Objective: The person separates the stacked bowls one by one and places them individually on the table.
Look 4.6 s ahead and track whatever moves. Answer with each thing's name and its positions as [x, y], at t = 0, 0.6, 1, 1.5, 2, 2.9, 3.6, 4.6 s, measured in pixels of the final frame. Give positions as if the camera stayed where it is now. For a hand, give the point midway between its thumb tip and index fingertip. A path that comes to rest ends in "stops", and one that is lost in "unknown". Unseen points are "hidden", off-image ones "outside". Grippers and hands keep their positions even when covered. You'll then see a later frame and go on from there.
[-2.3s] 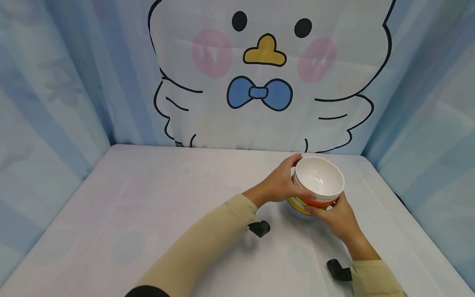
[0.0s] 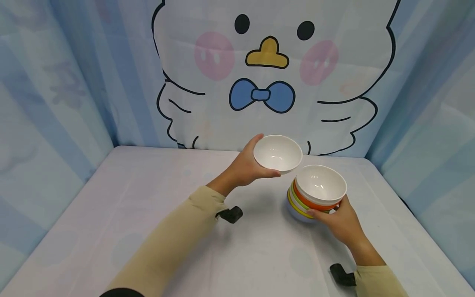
white bowl: [278, 154] [248, 159] [230, 154] [214, 154] [201, 155] [193, 157] stops
left hand: [273, 153] [244, 158] [226, 154] [211, 154] [199, 155] [191, 158] [189, 157] [224, 142]

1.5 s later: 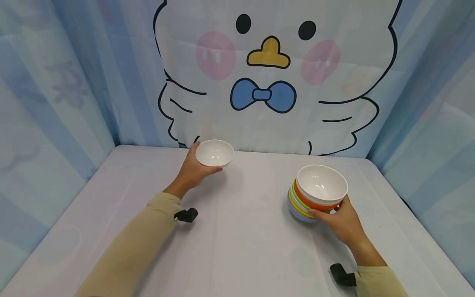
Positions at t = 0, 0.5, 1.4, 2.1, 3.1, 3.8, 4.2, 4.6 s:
white bowl: [215, 153] [202, 155] [194, 156] stops
left hand: [212, 153] [200, 154] [192, 157] [190, 156] [226, 142] [286, 166] [305, 176] [313, 177]

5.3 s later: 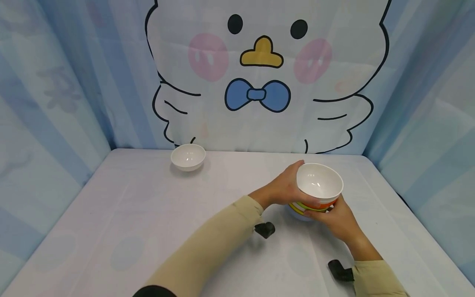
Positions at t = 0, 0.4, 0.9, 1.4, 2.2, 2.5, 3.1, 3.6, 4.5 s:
white bowl: [319, 182] [319, 181] [319, 175] [300, 160] [245, 149] [234, 149] [224, 152] [225, 155] [225, 159]
left hand: [316, 183] [316, 180] [311, 171] [294, 158] [241, 149] [230, 149] [221, 153] [223, 157] [223, 161]

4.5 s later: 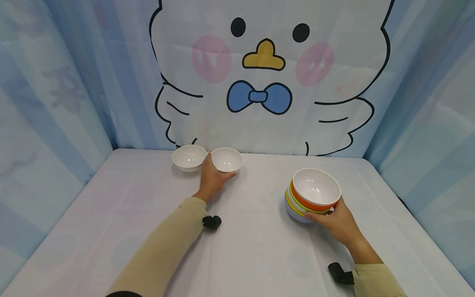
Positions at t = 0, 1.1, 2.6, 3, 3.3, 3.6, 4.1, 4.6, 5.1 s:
left hand: [224, 162] [225, 163] [230, 156] [244, 157] [267, 164] [284, 173] [301, 182] [310, 182] [312, 183]

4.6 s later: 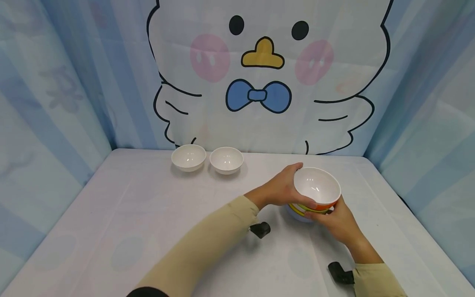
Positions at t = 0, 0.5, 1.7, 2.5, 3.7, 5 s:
white bowl: [317, 186] [318, 186] [300, 166] [254, 166] [202, 176] hidden
left hand: [310, 182] [312, 183] [292, 162] [250, 164] [198, 174] unknown

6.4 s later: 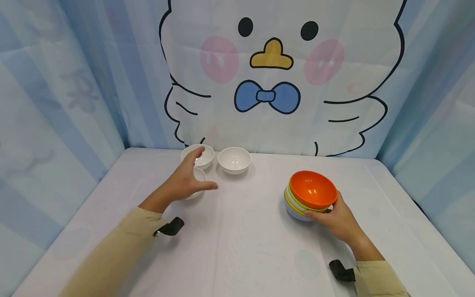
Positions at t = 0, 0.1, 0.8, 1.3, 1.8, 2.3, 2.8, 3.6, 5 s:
orange bowl: [313, 190] [313, 190] [313, 190] [313, 190] [313, 190] [316, 190] [316, 189] [315, 186] [299, 170]
left hand: [214, 166] [223, 166] [275, 177] [295, 177] [307, 181] [311, 184] [312, 184] [313, 183] [295, 167]

